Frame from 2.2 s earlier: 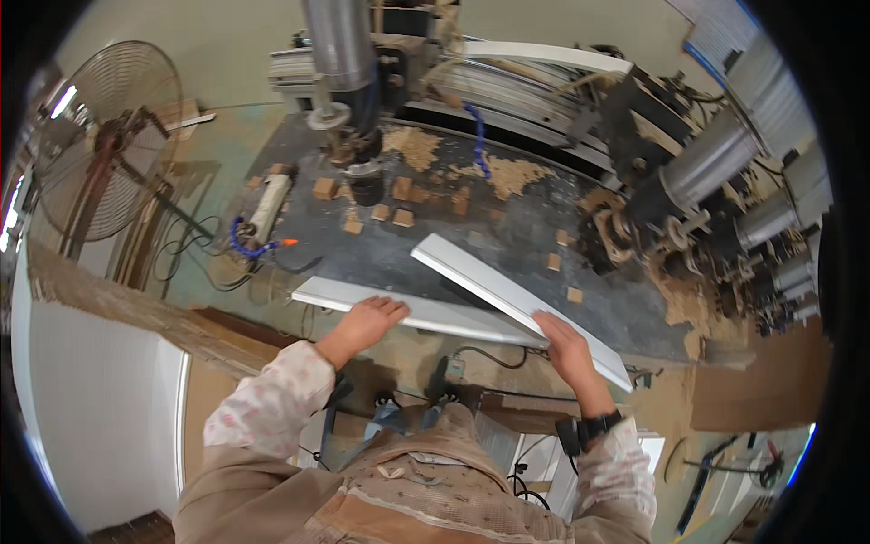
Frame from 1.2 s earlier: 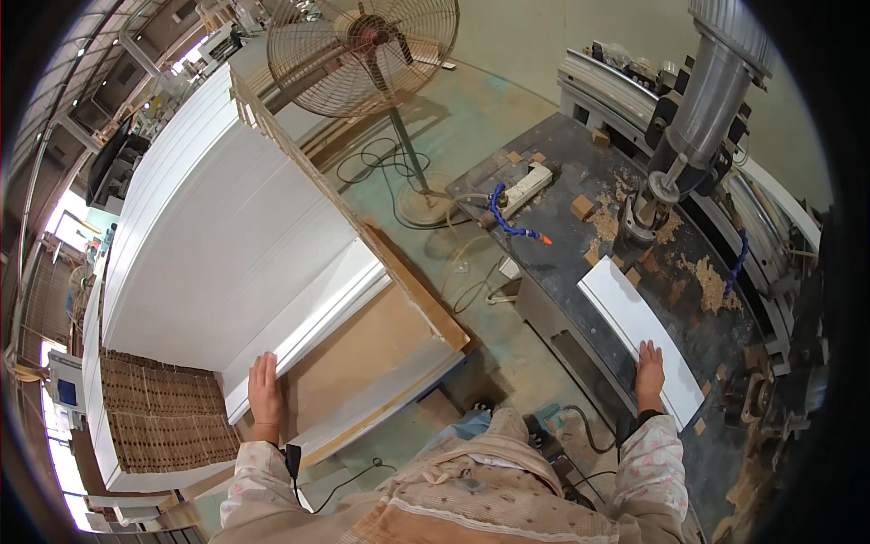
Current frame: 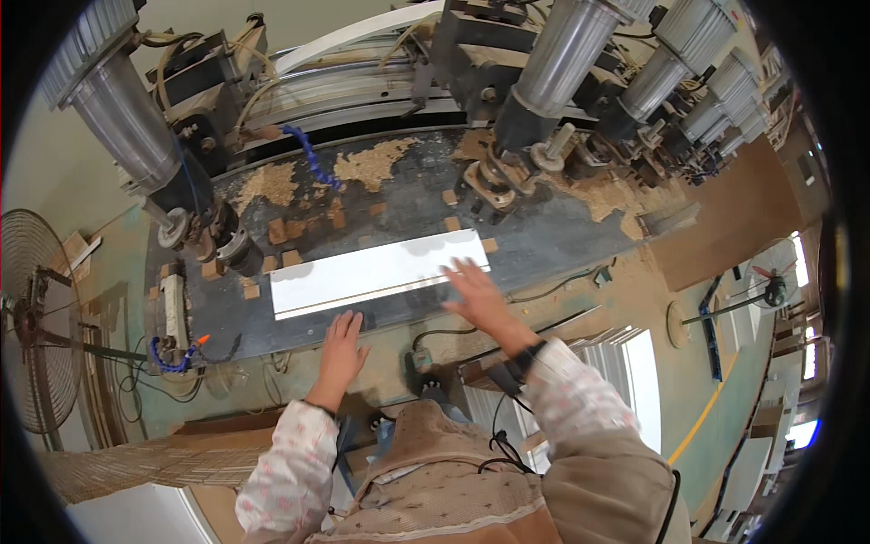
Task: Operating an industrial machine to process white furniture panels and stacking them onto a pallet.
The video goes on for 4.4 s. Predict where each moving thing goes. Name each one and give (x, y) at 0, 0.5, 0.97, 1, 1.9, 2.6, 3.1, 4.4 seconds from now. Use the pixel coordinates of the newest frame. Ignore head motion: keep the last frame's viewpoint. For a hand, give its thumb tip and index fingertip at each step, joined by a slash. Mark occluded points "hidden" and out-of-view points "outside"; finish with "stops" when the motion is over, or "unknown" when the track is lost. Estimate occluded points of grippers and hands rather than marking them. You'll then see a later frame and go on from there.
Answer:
white grooved furniture panel: (381, 273) (383, 273) (370, 314) (367, 313) outside outside outside hidden
white grooved furniture panel: (643, 392) (644, 411) (568, 352) (555, 345) (356, 277) (357, 274) (370, 274) (382, 293)
white grooved furniture panel: hidden hidden hidden hidden hidden hidden (642, 389) (636, 408)
left hand: (367, 349)/(358, 315) (366, 333)/(358, 290) (348, 341)/(353, 319) (348, 342)/(356, 318) outside outside (259, 499)/(235, 481) (366, 342)/(360, 310)
right hand: (449, 307)/(447, 270) (616, 454)/(639, 425) (584, 391)/(572, 372) (578, 380)/(563, 362) (374, 292)/(354, 281) (374, 291)/(353, 276) (368, 300)/(354, 278) (609, 432)/(611, 409)

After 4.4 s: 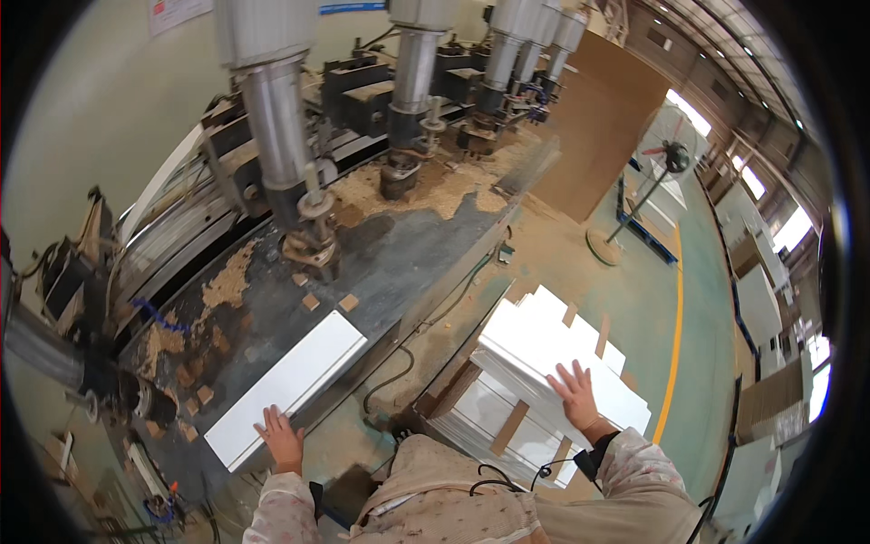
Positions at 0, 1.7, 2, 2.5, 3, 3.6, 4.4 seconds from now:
white grooved furniture panel: (285, 389) hidden outside stops
white grooved furniture panel: (564, 367) (257, 379) (262, 383) (273, 373) (276, 371) (277, 374) (274, 523)
white grooved furniture panel: hidden hidden hidden (570, 353) (570, 353) (577, 366) (299, 388)
right hand: (563, 396)/(548, 377) (289, 385)/(263, 377) (285, 391)/(262, 384) (287, 393)/(267, 383) (396, 367)/(379, 334) (581, 409)/(581, 375) (337, 379)/(304, 393)

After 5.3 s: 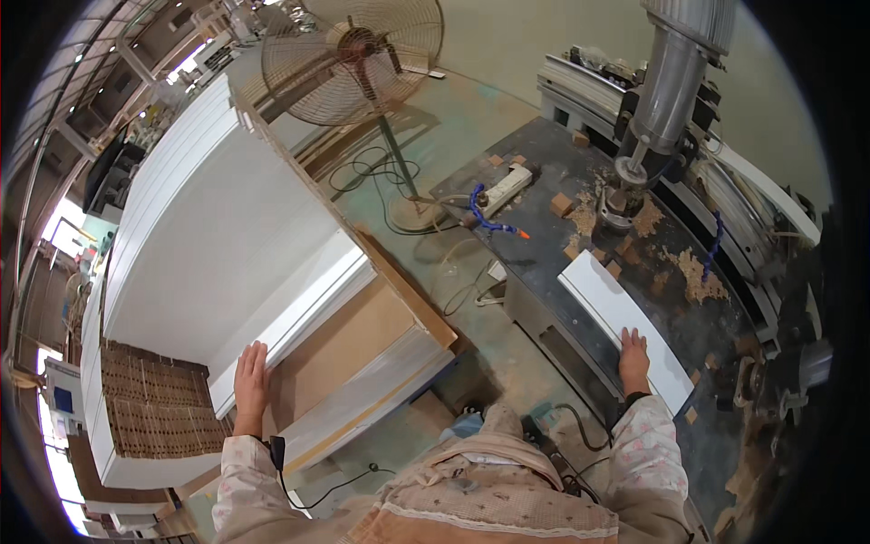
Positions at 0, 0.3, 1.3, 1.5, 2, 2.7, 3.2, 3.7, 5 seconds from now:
white grooved furniture panel: (291, 324) (353, 305) (353, 305) (353, 305) (353, 305) (353, 305) (353, 305) hidden hidden
white grooved furniture panel: (631, 328) (628, 331) (654, 353) (646, 350) (641, 351) (557, 383) (404, 369) (279, 329) (309, 313)
white grooved furniture panel: hidden hidden outside outside outside (677, 427) (636, 341) stops
left hand: (259, 369)/(256, 348) (252, 359)/(246, 340) (581, 371)/(603, 354) (585, 369)/(616, 344) (578, 355)/(609, 336) (521, 371)/(537, 369) (318, 389)/(331, 378) (251, 373)/(250, 355) (406, 375)/(405, 355)
right hand: (626, 351)/(625, 330) (622, 350)/(622, 329) (638, 403)/(659, 385) (637, 516)/(674, 509) outside (652, 434)/(654, 408) (612, 356)/(623, 334) (618, 347)/(624, 324) (621, 358)/(631, 336)

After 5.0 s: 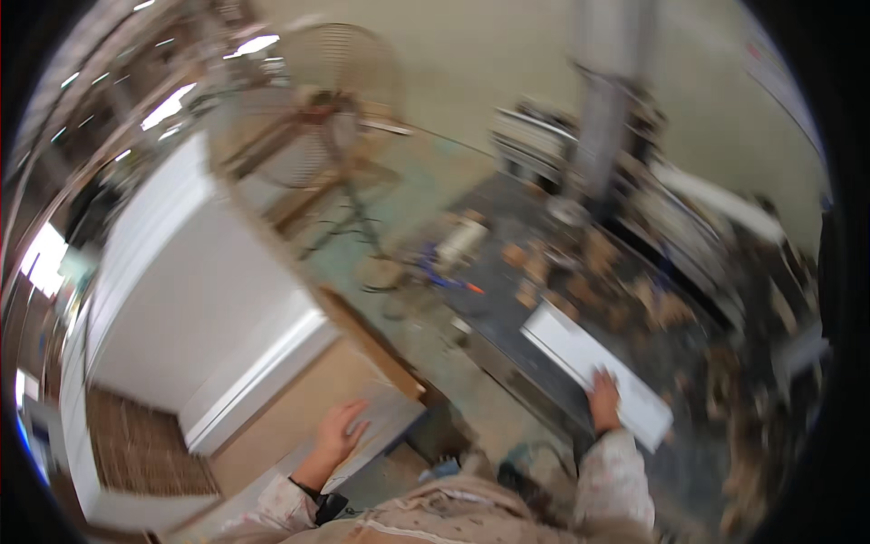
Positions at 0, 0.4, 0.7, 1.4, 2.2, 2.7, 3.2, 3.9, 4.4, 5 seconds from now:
white grooved furniture panel: (598, 371) (610, 379) (612, 383) (556, 398) (303, 397) (258, 376) (258, 365) stops
white grooved furniture panel: hidden outside outside (641, 449) (593, 369) (589, 360) (562, 333) (559, 333) (598, 370) (601, 376)
left hand: (371, 424)/(369, 406) (489, 421)/(499, 407) (559, 408)/(583, 385) (529, 401)/(550, 394) (242, 437)/(247, 423) (242, 415)/(238, 398) (261, 391)/(249, 376) (306, 441)/(296, 424) (429, 422)/(435, 405) (576, 417)/(593, 390)
right hand: (588, 394)/(596, 372) (632, 543)/(671, 532) outside (635, 488)/(635, 457) (584, 389)/(585, 366) (593, 385)/(592, 360) (593, 368)/(591, 352) (602, 380)/(600, 363) (630, 461)/(650, 437) outside

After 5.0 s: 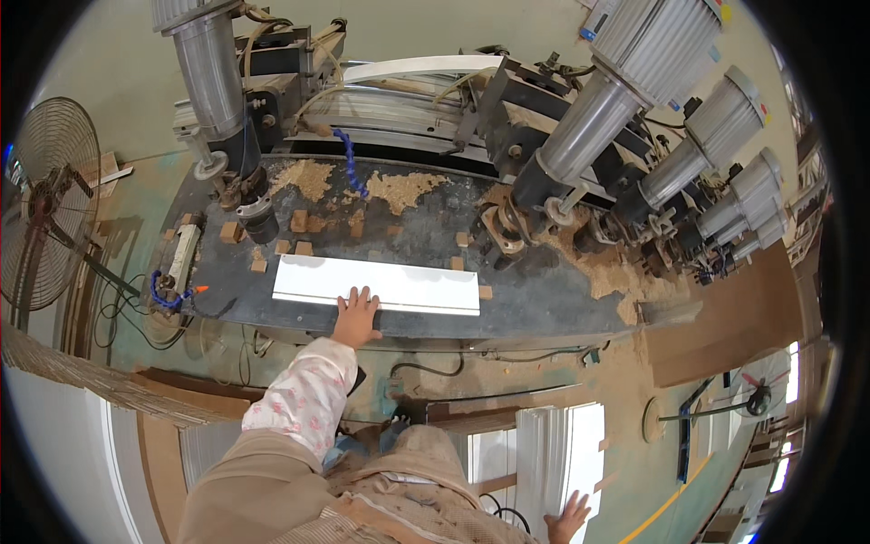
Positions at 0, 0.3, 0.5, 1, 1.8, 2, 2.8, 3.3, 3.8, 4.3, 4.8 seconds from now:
white grooved furniture panel: (377, 284) (366, 323) (350, 331) (241, 462) (132, 489) (130, 469) stops
white grooved furniture panel: (583, 469) (562, 443) (509, 380) (368, 306) (361, 278) (362, 277) (378, 286) (384, 286) (378, 292) (302, 367) (128, 486)
white grooved furniture panel: hidden hidden hidden hidden hidden hidden (577, 453) (577, 453) (567, 437) (420, 313) (365, 286)
left hand: (379, 334)/(375, 301) (361, 344)/(362, 327) (344, 347)/(353, 335) (226, 498)/(226, 477) (147, 527)/(124, 512) (144, 517)/(118, 499) (122, 414)/(110, 389) (322, 355)/(327, 328) (361, 343)/(360, 310) (292, 375)/(303, 358) outside/(142, 532)
right hand: (550, 518)/(578, 496) (543, 493)/(555, 467) (536, 423)/(521, 400) (384, 326)/(357, 315) (377, 301)/(366, 279) (379, 300)/(369, 279) (372, 309)/(370, 283) (539, 434)/(576, 405) (557, 483)/(568, 452) (438, 323)/(412, 304) (374, 307)/(365, 283)

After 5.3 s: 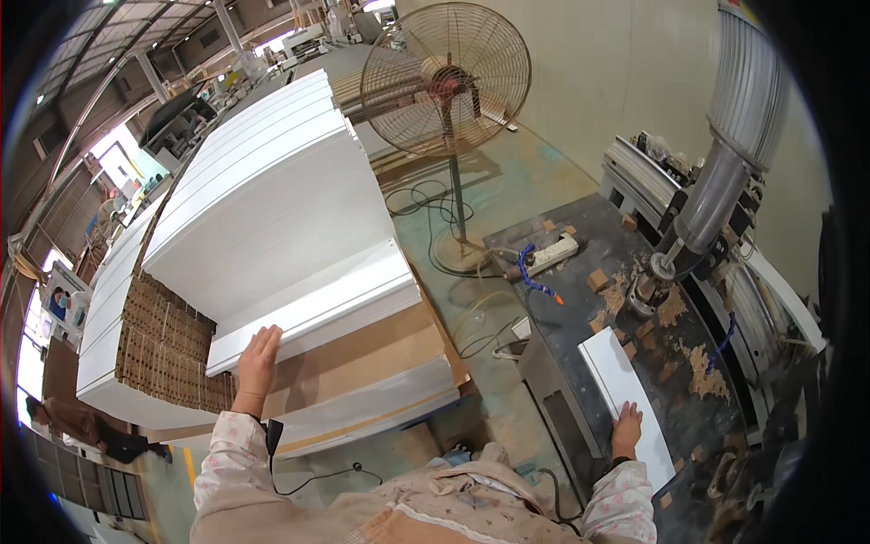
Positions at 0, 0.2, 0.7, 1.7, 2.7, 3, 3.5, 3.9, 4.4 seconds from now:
white grooved furniture panel: (310, 317) (315, 307) (439, 311) (439, 311) (439, 311) hidden hidden hidden hidden
white grooved furniture panel: (630, 410) (630, 407) (633, 413) (639, 429) (486, 387) (330, 318) (307, 302) (353, 284) hidden
white grooved furniture panel: hidden hidden outside outside (636, 414) (631, 409) (630, 408) (636, 416) (641, 429)
left hand: (274, 344)/(277, 328) (281, 342)/(279, 325) (430, 348)/(447, 329) (578, 429)/(612, 414) (403, 387)/(423, 378) (261, 352)/(268, 338) (257, 337)/(257, 314) (395, 342)/(403, 320) (576, 430)/(608, 412)

